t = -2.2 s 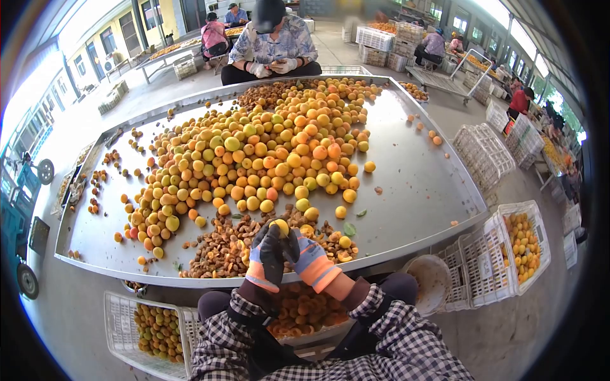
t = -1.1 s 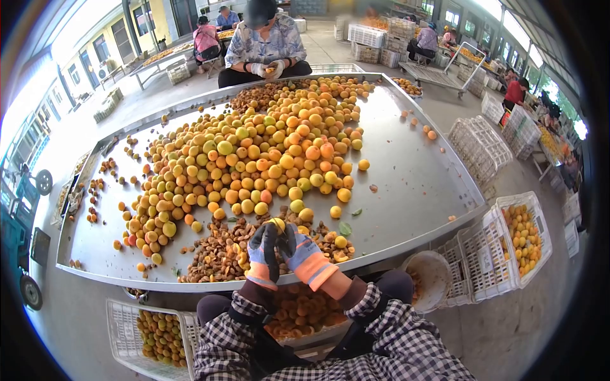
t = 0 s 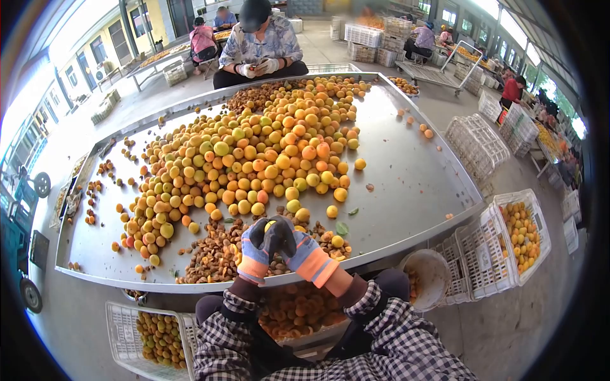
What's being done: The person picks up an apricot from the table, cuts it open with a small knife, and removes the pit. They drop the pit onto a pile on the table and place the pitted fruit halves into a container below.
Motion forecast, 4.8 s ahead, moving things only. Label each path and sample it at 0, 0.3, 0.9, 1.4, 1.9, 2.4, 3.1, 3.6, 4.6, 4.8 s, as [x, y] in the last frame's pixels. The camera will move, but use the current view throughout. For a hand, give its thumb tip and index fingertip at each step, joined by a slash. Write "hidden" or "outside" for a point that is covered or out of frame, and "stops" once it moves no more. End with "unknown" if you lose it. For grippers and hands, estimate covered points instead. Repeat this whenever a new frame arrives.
yellow apricot: [271, 227] [273, 228] [277, 237] [272, 235] [275, 230] [276, 231] [273, 235] [270, 238] [281, 242] hidden
left hand: [279, 228]/[277, 223] [277, 229]/[279, 227] [279, 240]/[284, 235] [270, 229]/[277, 234] [272, 230]/[279, 229] [282, 236]/[277, 229] [273, 232]/[275, 230] [267, 241]/[269, 233] [282, 251]/[280, 229] [276, 246]/[280, 225]

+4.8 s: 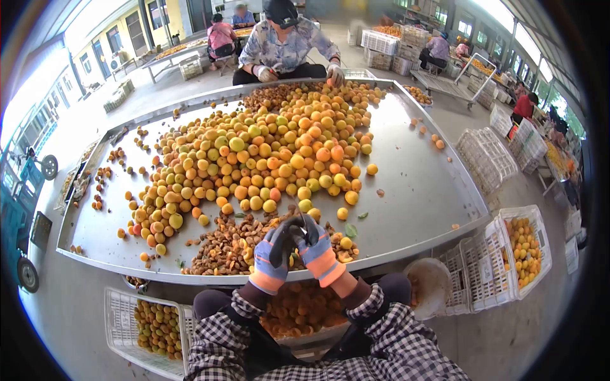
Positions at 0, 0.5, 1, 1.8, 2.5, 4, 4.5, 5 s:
small knife: [303, 229] [293, 217] [287, 228] [294, 216] [297, 214] [343, 204] hidden hidden
left hand: [288, 242]/[294, 221] [275, 230]/[277, 220] [268, 223]/[275, 218] [282, 229]/[276, 214] [270, 227]/[274, 218] [290, 285]/[285, 273] [302, 303]/[309, 294] [283, 236]/[285, 225]
right hand: [290, 232]/[293, 224] [279, 230]/[282, 220] [275, 233]/[278, 223] [279, 230]/[279, 225] [292, 239]/[292, 221] [340, 219]/[343, 212] [352, 207]/[358, 197] [350, 204]/[352, 200]

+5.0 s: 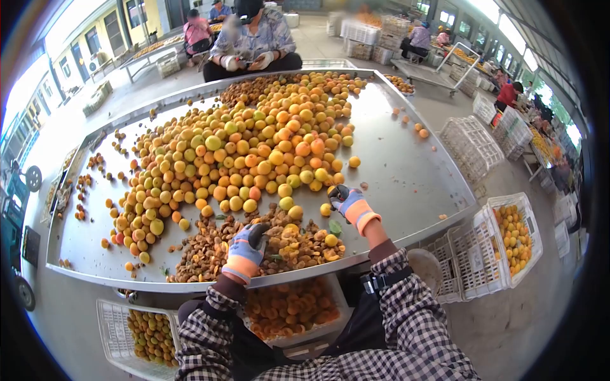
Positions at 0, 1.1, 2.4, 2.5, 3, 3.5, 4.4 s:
left hand: [265, 238]/[267, 227] [278, 245]/[281, 231] [324, 230]/[324, 209] [324, 228]/[326, 210] [326, 195]/[326, 188] [185, 254]/[177, 233] [166, 267]/[158, 253]
right hand: [333, 200]/[335, 195] [310, 137]/[314, 130] [380, 199]/[379, 193] [379, 201]/[379, 194] [397, 193]/[398, 187] [349, 211]/[352, 200] [391, 220]/[389, 210]

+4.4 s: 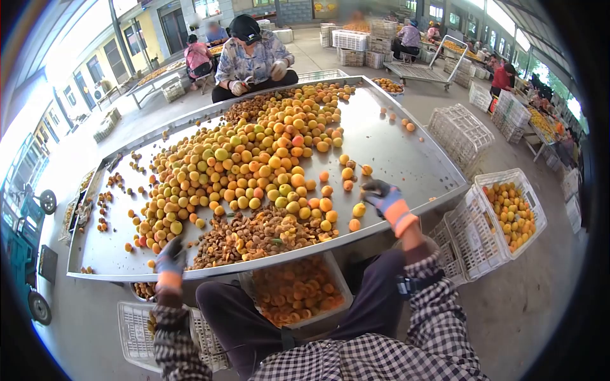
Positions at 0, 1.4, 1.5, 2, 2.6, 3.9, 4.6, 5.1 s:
yellow apricot: hidden [399, 218] [414, 233] hidden hidden hidden hidden hidden
yellow-green apricot: hidden [265, 202] [261, 203] [241, 208] [214, 215] hidden hidden hidden
left hand: [185, 253]/[178, 243] [272, 199]/[272, 190] [286, 195]/[282, 191] [289, 200]/[287, 187] [225, 225]/[222, 207] [316, 214]/[318, 204] [255, 221]/[258, 206] [153, 309]/[149, 300]
right hand: [367, 198]/[366, 190] [397, 220]/[402, 213] [417, 240]/[421, 233] [424, 270]/[426, 268] [426, 253]/[431, 247] [345, 210]/[345, 200] [412, 219]/[414, 211] [393, 188]/[396, 179]

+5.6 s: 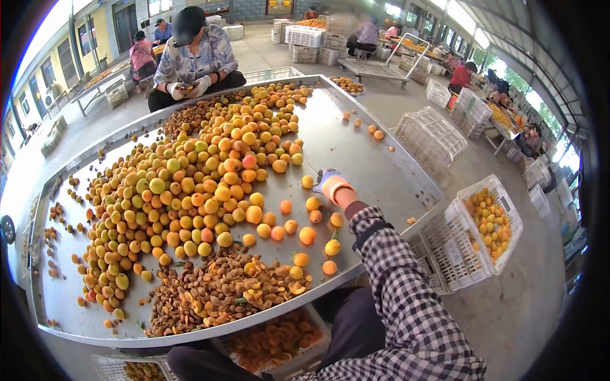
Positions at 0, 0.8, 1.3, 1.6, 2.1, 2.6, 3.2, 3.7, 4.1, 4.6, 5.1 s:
small knife: hidden [371, 206] hidden hidden hidden hidden [279, 255] [258, 272] [242, 285] [259, 276] [237, 280]
yellow apricot: [332, 248] [332, 248] [332, 248] [335, 264] [333, 262] hidden hidden hidden hidden hidden hidden
left hand: [127, 349]/[121, 341] [130, 376]/[122, 369] [120, 349]/[113, 340] [175, 297]/[172, 283] [263, 230]/[261, 214] [259, 275]/[266, 266] [258, 280]/[251, 262] [239, 286]/[224, 268] [237, 298]/[223, 277] [229, 299]/[223, 275] [228, 298]/[230, 280]
right hand: [316, 190]/[325, 180] [371, 224]/[372, 212] [331, 210]/[333, 199] [314, 234]/[312, 223] [299, 201]/[290, 191] [299, 246]/[290, 238] [278, 267]/[275, 249] [252, 298]/[249, 283] [248, 300]/[241, 288] [271, 289]/[272, 275] [256, 298]/[248, 281]

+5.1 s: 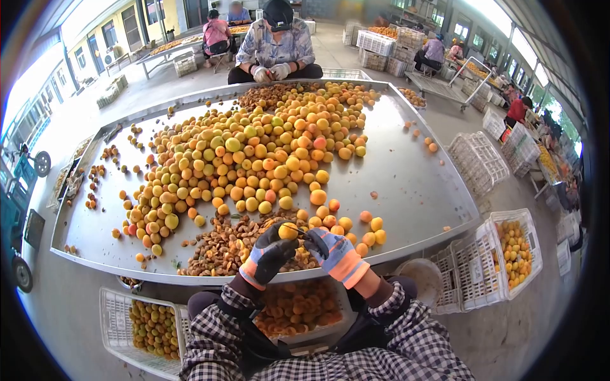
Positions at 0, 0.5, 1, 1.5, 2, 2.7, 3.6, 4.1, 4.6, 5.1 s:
small knife: [298, 230] [295, 232] hidden hidden hidden hidden hidden hidden [360, 196] [346, 209]
yellow-orange apricot: [288, 231] [291, 234] [294, 233] [292, 231] [288, 227] [292, 224] [291, 231] [280, 233] [305, 247] [302, 251]
left hand: [288, 241]/[293, 227] [294, 243]/[296, 227] [298, 241]/[297, 225] [296, 236]/[296, 222] [294, 233]/[289, 216] [288, 221]/[298, 225] [294, 236]/[296, 230] [282, 235]/[282, 218] [309, 252]/[313, 239] [311, 256]/[311, 245]
right hand: [309, 250]/[308, 232] [304, 254]/[304, 236] [304, 254]/[306, 237] [301, 254]/[300, 239] [293, 253]/[294, 231] [299, 241]/[299, 222] [291, 249]/[294, 224] [312, 255]/[303, 233] [339, 202]/[335, 197] [328, 222]/[320, 208]

